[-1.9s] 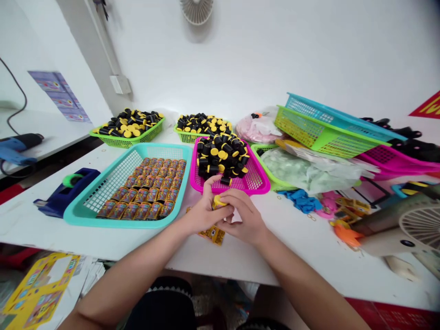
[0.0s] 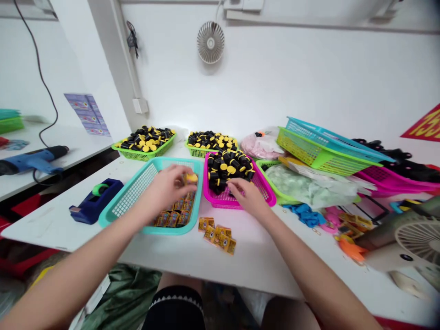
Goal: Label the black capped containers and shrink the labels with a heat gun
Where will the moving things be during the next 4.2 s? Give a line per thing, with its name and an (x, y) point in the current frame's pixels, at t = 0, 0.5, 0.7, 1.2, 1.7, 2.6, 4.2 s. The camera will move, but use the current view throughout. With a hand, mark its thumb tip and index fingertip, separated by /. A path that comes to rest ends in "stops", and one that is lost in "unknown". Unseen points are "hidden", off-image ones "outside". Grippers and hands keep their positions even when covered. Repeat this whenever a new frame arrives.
black container with yellow cap: hidden (241, 182) (251, 183) (251, 190) (257, 185) (250, 200) (227, 209)
yellow printed label sleeve: (228, 245) (228, 245) (228, 245) (230, 283) (241, 204) (238, 208) (220, 212)
left hand: (197, 186)/(192, 177) (175, 174)/(166, 171) (194, 177)/(189, 169) (236, 307)/(247, 293) (249, 209)/(245, 203) (238, 206)/(231, 195) (235, 214)/(227, 191)
right hand: (229, 194)/(227, 187) (237, 191)/(234, 181) (249, 188)/(251, 179) (250, 195)/(251, 185) (261, 189)/(262, 181) (256, 196)/(250, 190) (224, 221)/(223, 205)

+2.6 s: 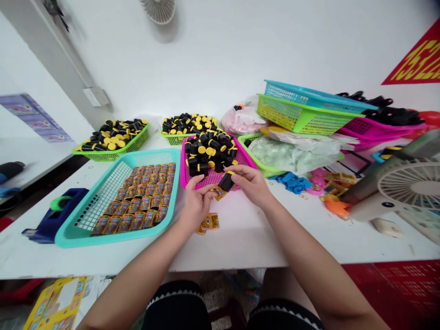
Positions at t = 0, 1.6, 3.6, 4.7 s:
black container with yellow cap: (226, 182) (205, 196) hidden hidden
black container with yellow cap: hidden hidden (210, 164) (232, 169)
yellow printed label sleeve: (218, 192) (203, 199) hidden hidden
right hand: (231, 176)/(225, 170) (204, 209)/(200, 192) (210, 168)/(204, 160) (233, 176)/(228, 167)

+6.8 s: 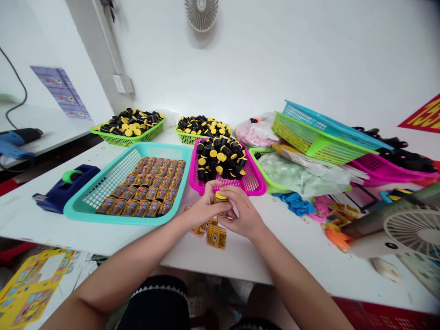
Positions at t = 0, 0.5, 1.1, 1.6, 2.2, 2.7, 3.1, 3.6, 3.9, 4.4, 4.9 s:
black container with yellow cap: (221, 199) (216, 201) (194, 174) (182, 154) (182, 160) stops
black container with yellow cap: hidden hidden hidden hidden hidden hidden (250, 173) (243, 188) (237, 189) (227, 194) (220, 189)
yellow printed label sleeve: (220, 204) (215, 206) (190, 177) (186, 168) (182, 161) stops
yellow printed label sleeve: hidden hidden hidden hidden hidden (214, 265) (227, 202) (230, 198) (226, 194) (223, 196) (216, 191)
yellow printed label sleeve: (217, 238) (217, 238) (217, 238) (217, 238) (214, 246) (211, 252) stops
left hand: (232, 204)/(221, 185) (226, 210)/(218, 184) (205, 178)/(200, 175) (190, 155)/(184, 157) (224, 244)/(228, 225) (206, 286)/(218, 271) (234, 204)/(234, 202) (227, 201)/(225, 177) (229, 197)/(217, 169) (232, 203)/(222, 173) (229, 195)/(211, 165)
right hand: (220, 211)/(219, 194) (218, 215)/(212, 205) (225, 204)/(226, 197) (231, 191)/(228, 180) (234, 179)/(236, 164) unknown

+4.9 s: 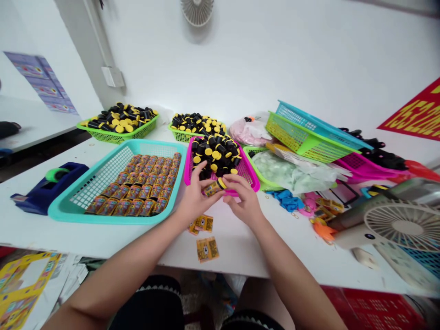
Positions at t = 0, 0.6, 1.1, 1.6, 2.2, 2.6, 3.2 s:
black container with yellow cap: (215, 187) (212, 195) (212, 198) (214, 196) (169, 147) hidden hidden
yellow printed label sleeve: (212, 189) (211, 199) (211, 202) (213, 200) (168, 149) hidden hidden
left hand: (224, 193)/(206, 163) (224, 202)/(212, 172) (224, 207)/(216, 173) (224, 204)/(218, 179) (175, 148)/(171, 147) (178, 151)/(170, 153) (209, 277)/(215, 258)
right hand: (221, 197)/(222, 185) (214, 207)/(212, 191) (213, 213)/(211, 199) (216, 207)/(211, 199) (233, 181)/(234, 175) (239, 177)/(238, 175) (205, 192)/(201, 189)

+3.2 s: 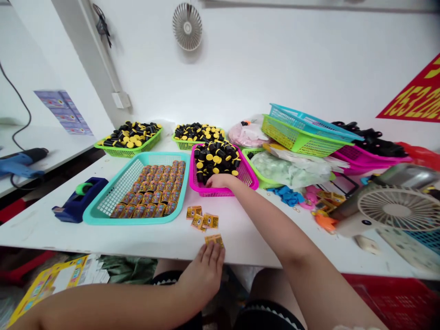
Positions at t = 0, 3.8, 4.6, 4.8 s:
black container with yellow cap: hidden (249, 175) (232, 187) (231, 188)
yellow printed label sleeve: hidden (227, 197) (218, 191) (220, 191)
left hand: (219, 269)/(223, 253) (233, 192)/(231, 197) (228, 192)/(226, 194) (230, 196)/(224, 189)
right hand: (210, 194)/(205, 192) (248, 177)/(243, 170) (235, 186)/(233, 180) (234, 187)/(231, 181)

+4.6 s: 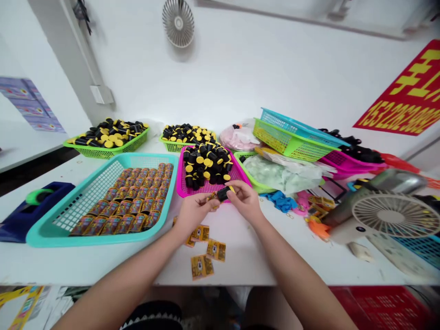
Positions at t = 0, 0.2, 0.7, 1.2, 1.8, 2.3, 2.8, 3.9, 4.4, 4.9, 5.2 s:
black container with yellow cap: (225, 193) (224, 195) (218, 199) (212, 204) (210, 208) (209, 210) (183, 180) hidden hidden hidden hidden
yellow printed label sleeve: (210, 198) (211, 198) (212, 202) (210, 208) (208, 212) (207, 215) (180, 182) hidden hidden hidden hidden
left hand: (221, 200)/(218, 201) (223, 204)/(216, 195) (224, 207)/(214, 189) (225, 206)/(214, 188) (221, 216)/(211, 186) (222, 217)/(214, 187) (194, 184)/(188, 183) (200, 284)/(203, 264) (190, 254)/(200, 244) (205, 268)/(210, 248) (187, 310)/(209, 291)
right hand: (229, 193)/(227, 185) (227, 194)/(224, 187) (221, 204)/(220, 192) (211, 217)/(211, 199) (211, 222)/(209, 213) (210, 225)/(209, 212) (225, 200)/(223, 202) (225, 183)/(222, 176) (235, 178)/(237, 172) (236, 184)/(237, 177) (233, 186)/(234, 179)

